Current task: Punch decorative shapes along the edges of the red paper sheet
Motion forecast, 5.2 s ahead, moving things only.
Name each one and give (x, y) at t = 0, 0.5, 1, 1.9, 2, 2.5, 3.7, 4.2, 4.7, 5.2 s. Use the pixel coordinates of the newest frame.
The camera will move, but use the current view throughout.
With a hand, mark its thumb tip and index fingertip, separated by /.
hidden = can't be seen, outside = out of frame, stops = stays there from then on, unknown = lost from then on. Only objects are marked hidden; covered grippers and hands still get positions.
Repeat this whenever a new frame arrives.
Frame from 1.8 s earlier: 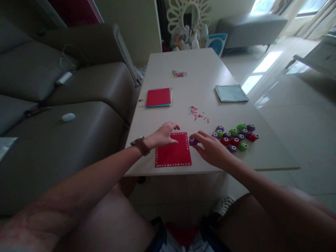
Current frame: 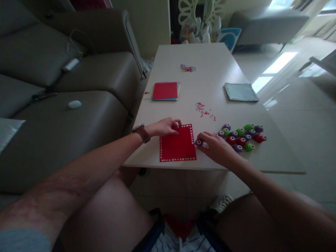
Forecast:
purple craft punch: (199, 143) (197, 146) (197, 146) (194, 146) (194, 146) (195, 145) (211, 138) stops
left hand: (180, 135)/(180, 130) (180, 135)/(182, 130) (188, 149)/(183, 143) (188, 150)/(184, 144) (192, 150)/(185, 143) (196, 143)/(186, 141) (182, 151)/(180, 142) stops
right hand: (199, 145)/(198, 144) (199, 148)/(196, 146) (197, 144)/(196, 147) (195, 144)/(192, 146) (194, 144)/(193, 147) (190, 144)/(195, 145) (209, 139)/(209, 139) (201, 145)/(196, 141) (202, 142)/(198, 140) (185, 185)/(187, 186)

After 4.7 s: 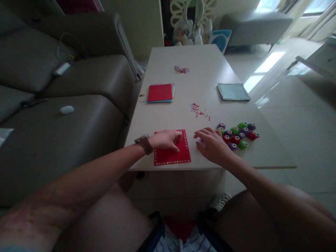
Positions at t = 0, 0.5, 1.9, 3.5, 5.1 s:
left hand: (179, 152)/(176, 144) (180, 152)/(177, 145) (184, 173)/(188, 163) (179, 171)/(184, 163) (177, 171)/(187, 166)
right hand: (199, 142)/(194, 140) (184, 185)/(186, 187) (191, 194)/(190, 193) (198, 168)/(196, 163) (200, 165)/(197, 163)

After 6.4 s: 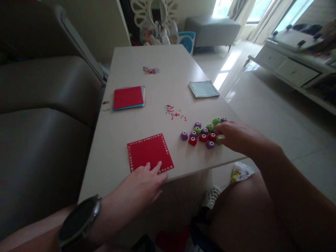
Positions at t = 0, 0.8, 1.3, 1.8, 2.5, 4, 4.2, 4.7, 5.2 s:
red paper sheet with punched border: (150, 155) (149, 159) (151, 160) (152, 161) (153, 159) stops
green craft punch: (220, 139) (221, 144) (203, 161) (185, 161) (180, 163) (176, 163) stops
left hand: (161, 186)/(168, 178) (157, 183)/(167, 173) (160, 178)/(167, 177) (160, 177)/(168, 176) (163, 174)/(170, 172) (167, 177)/(171, 173) (166, 178)/(170, 173) (168, 164)/(163, 165) (175, 160)/(166, 165)
right hand: (220, 138)/(219, 141) (225, 141)/(223, 144) (210, 162)/(209, 162) (189, 161)/(188, 161) (182, 165)/(184, 164) (178, 166)/(177, 165) (177, 164)/(180, 165) (176, 162)/(178, 163) (174, 161)/(175, 163)

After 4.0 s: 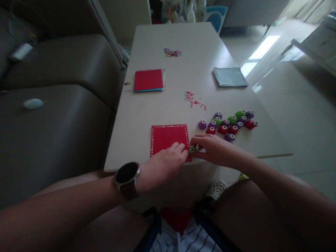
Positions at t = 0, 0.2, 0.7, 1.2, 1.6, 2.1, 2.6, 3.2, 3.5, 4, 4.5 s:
green craft punch: (192, 150) (191, 150) (190, 149) (189, 149) (189, 149) (194, 146) (200, 141) (205, 143) stops
left hand: (181, 161)/(185, 157) (181, 161)/(184, 158) (183, 149)/(178, 150) (192, 146)/(181, 150) (189, 146)/(180, 148) (187, 149)/(179, 150) (180, 154)/(178, 149) stops
right hand: (194, 152)/(192, 151) (193, 151)/(196, 152) (192, 148)/(194, 150) (190, 147)/(191, 149) (186, 149)/(191, 149) (195, 145)/(196, 145) (203, 143)/(201, 143) (203, 147)/(194, 143) (203, 134)/(195, 130) (202, 127)/(193, 119) (201, 124)/(192, 118)

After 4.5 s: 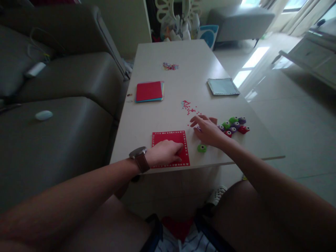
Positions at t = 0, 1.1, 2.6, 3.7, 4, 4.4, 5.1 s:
green craft punch: (202, 148) (196, 142) (138, 116) stops
left hand: (179, 159)/(177, 155) (190, 150)/(187, 144) (157, 136)/(159, 122) (146, 148)/(156, 124) stops
right hand: (197, 130)/(189, 125) (198, 146)/(192, 141) (182, 193)/(181, 193) (190, 194)/(187, 192) stops

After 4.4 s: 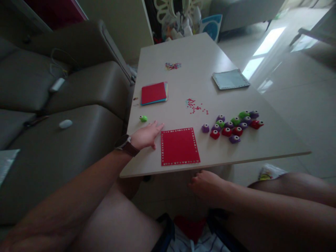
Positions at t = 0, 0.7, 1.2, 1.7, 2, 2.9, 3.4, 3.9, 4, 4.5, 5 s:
left hand: (153, 149)/(163, 125) (153, 148)/(163, 125) (154, 148)/(163, 125) (153, 148)/(163, 125) (153, 148)/(163, 125) (154, 148)/(163, 125) (154, 148)/(163, 125) (153, 148)/(162, 125) (154, 148)/(163, 125) (161, 140)/(167, 126) (172, 145)/(173, 130)
right hand: (200, 192)/(197, 192) (201, 194)/(198, 192) (201, 194)/(197, 192) (201, 194)/(198, 193) (201, 192)/(198, 192) (200, 193)/(198, 192) (200, 194)/(198, 192) (194, 186)/(193, 187) (191, 173)/(190, 174) (203, 131)/(203, 130) (203, 134)/(202, 134)

